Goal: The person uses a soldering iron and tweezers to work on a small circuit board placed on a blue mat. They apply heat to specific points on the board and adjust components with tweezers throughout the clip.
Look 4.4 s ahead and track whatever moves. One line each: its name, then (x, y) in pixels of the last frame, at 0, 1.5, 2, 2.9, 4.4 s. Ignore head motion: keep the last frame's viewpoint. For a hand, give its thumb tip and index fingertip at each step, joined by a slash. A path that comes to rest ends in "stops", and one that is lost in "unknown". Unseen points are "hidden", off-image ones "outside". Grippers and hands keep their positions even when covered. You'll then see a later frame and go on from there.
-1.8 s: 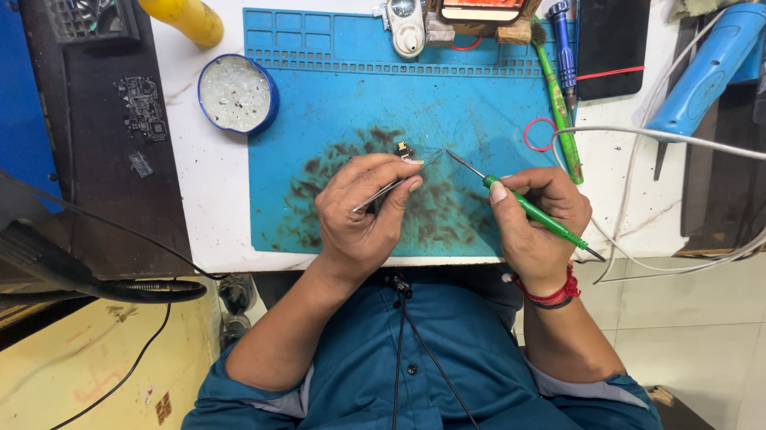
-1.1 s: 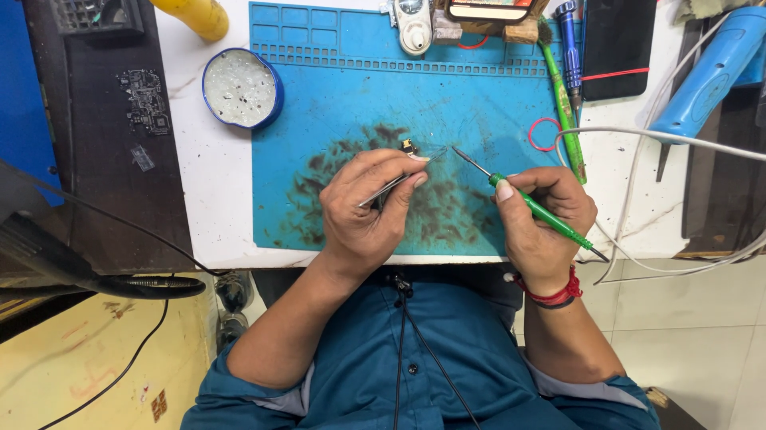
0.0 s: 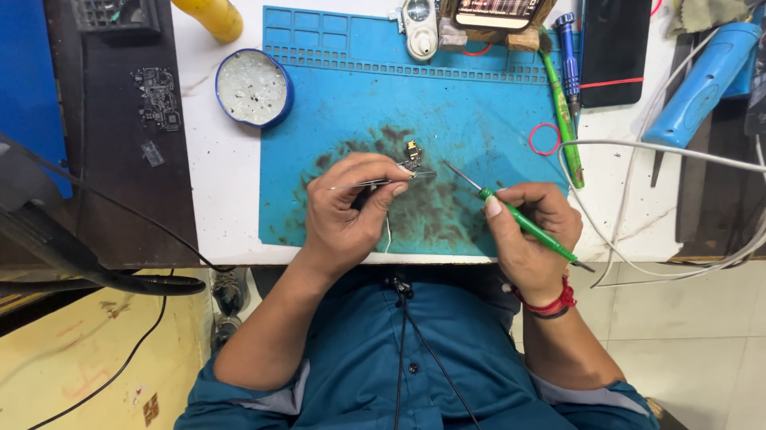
metal tweezers: (383, 182) (198, 146) (200, 145) (377, 191) (383, 190)
left hand: (401, 184)/(402, 171) (216, 137)/(204, 127) (218, 132)/(208, 125) (394, 187)/(392, 177) (406, 188)/(405, 177)

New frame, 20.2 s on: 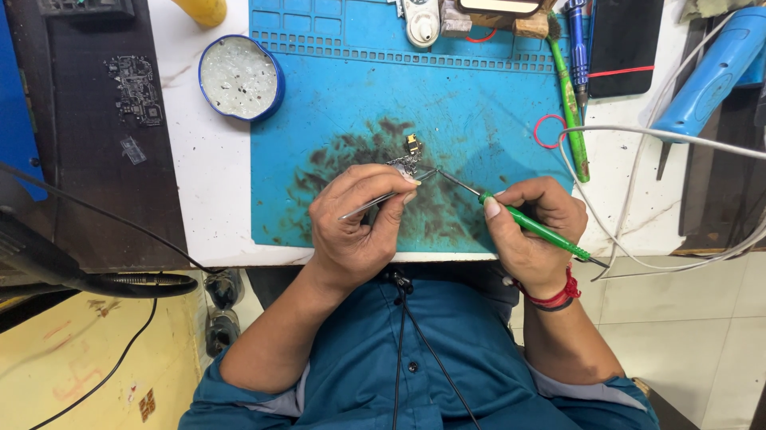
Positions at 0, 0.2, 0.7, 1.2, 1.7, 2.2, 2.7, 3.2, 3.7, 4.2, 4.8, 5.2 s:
green soldering iron: (521, 219) (521, 219) (520, 218) (518, 218) (519, 218) (519, 219) (519, 218) (520, 218) (519, 219) (520, 219) (526, 207) (452, 63)
right hand: (493, 201)/(505, 200) (493, 201)/(505, 200) (492, 201)/(505, 198) (493, 202)/(503, 199) (491, 202)/(502, 199) (492, 202)/(503, 198) (492, 201)/(504, 200) (491, 202)/(504, 199) (491, 202)/(501, 199) (491, 201)/(503, 200) (504, 190)/(515, 181) (431, 58)/(441, 37)

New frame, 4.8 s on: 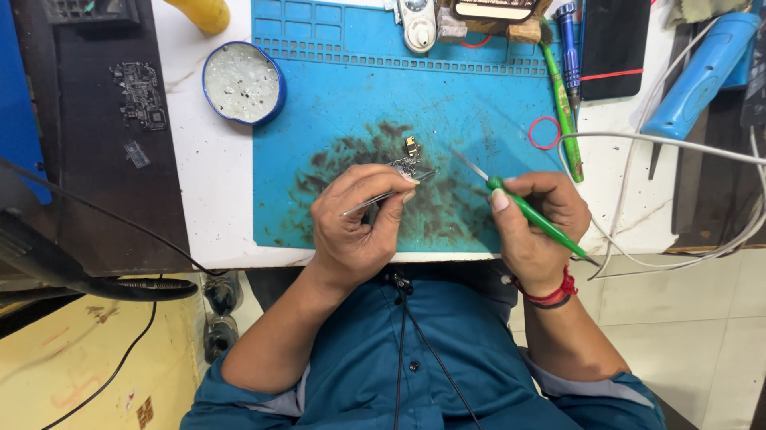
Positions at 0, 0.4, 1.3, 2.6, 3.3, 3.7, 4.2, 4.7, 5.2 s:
green soldering iron: (524, 207) (451, 68) (414, 22) (547, 214) (509, 233) stops
right hand: (502, 190)/(513, 182) (431, 63)/(440, 43) (396, 14)/outside (557, 206)/(544, 205) (488, 216)/(499, 211) stops

